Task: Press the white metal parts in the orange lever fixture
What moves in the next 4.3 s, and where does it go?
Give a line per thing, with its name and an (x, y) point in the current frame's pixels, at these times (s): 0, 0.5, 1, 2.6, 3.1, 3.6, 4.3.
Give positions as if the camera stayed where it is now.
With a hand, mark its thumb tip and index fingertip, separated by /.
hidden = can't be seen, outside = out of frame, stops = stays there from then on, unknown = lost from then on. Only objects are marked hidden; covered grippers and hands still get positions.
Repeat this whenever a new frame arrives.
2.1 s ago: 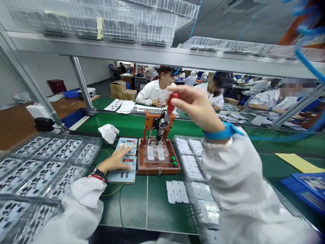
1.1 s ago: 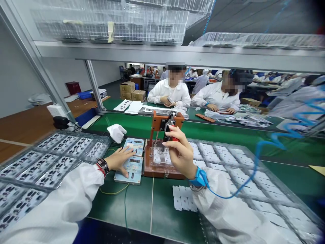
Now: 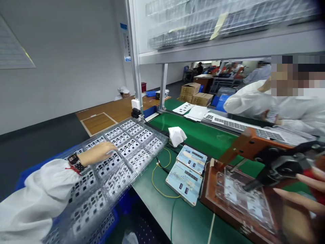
clear tray of black-spotted parts: (114, 163) (114, 163) (114, 163) (111, 164) (111, 164) (110, 163) (133, 147)
left hand: (111, 153)/(119, 150) (80, 175)/(88, 172) (68, 188)/(93, 176) (66, 199)/(77, 190) unknown

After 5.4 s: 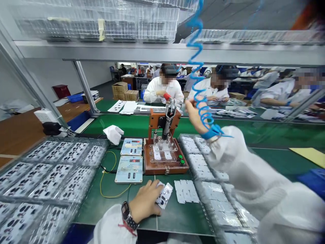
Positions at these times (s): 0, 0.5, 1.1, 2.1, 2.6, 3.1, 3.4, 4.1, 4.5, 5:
white metal part: (161, 192) (162, 194) (163, 193) (159, 189) (156, 186) (156, 158) (159, 156) stops
white metal part: (165, 195) (171, 192) (172, 188) (172, 188) (172, 188) (163, 192) (172, 173) (168, 155) stops
white metal part: (164, 199) (171, 200) (171, 195) stops
left hand: (161, 217)/(164, 189) (168, 211)/(165, 183) (164, 202)/(167, 187) unknown

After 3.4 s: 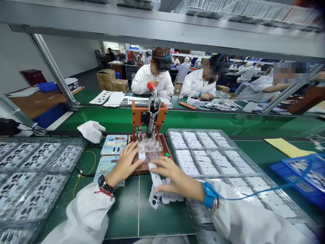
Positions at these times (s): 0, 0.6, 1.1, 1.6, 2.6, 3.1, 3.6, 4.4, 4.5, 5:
red-handled fixture lever: (151, 86) (151, 86) (151, 86) (151, 86) (153, 80) (157, 127) stops
white metal part: (155, 176) (153, 154) stops
left hand: (142, 157)/(142, 148) (143, 157)/(146, 145) (146, 159)/(146, 145) (148, 160)/(144, 145) (139, 154)/(141, 143) (120, 180)/(122, 148) (117, 178)/(118, 147) (115, 179)/(119, 151) (114, 179)/(118, 152) (140, 194)/(144, 185)
right hand: (154, 193)/(147, 171) (150, 157)/(148, 148) (165, 133)/(160, 131) (161, 84)/(161, 80) (148, 67)/(146, 74) (154, 138)/(142, 139) (165, 175)/(154, 180) (154, 204)/(147, 189) (154, 204)/(146, 190) (154, 202)/(151, 191)

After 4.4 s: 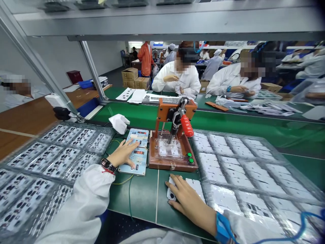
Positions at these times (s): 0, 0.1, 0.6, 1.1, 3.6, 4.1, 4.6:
white metal part: (172, 189) (172, 189) (181, 190) (174, 188) stops
white metal part: hidden hidden (170, 189) (163, 187) (169, 189) stops
left hand: (137, 168)/(141, 144) (136, 168)/(141, 144) (163, 185)/(166, 178) (166, 206)/(169, 177) (5, 228)/(43, 183) (15, 223)/(45, 188) outside/(42, 184)
right hand: (173, 200)/(166, 184) (173, 200)/(165, 184) (174, 196)/(172, 186) (178, 207)/(174, 195) unknown

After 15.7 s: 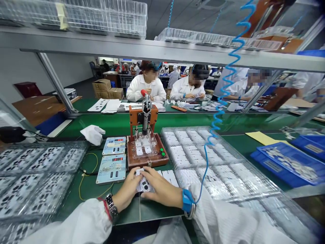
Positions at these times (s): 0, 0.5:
left hand: (143, 174)/(141, 168) (137, 185)/(137, 172)
right hand: (143, 198)/(140, 172) (148, 156)/(144, 152)

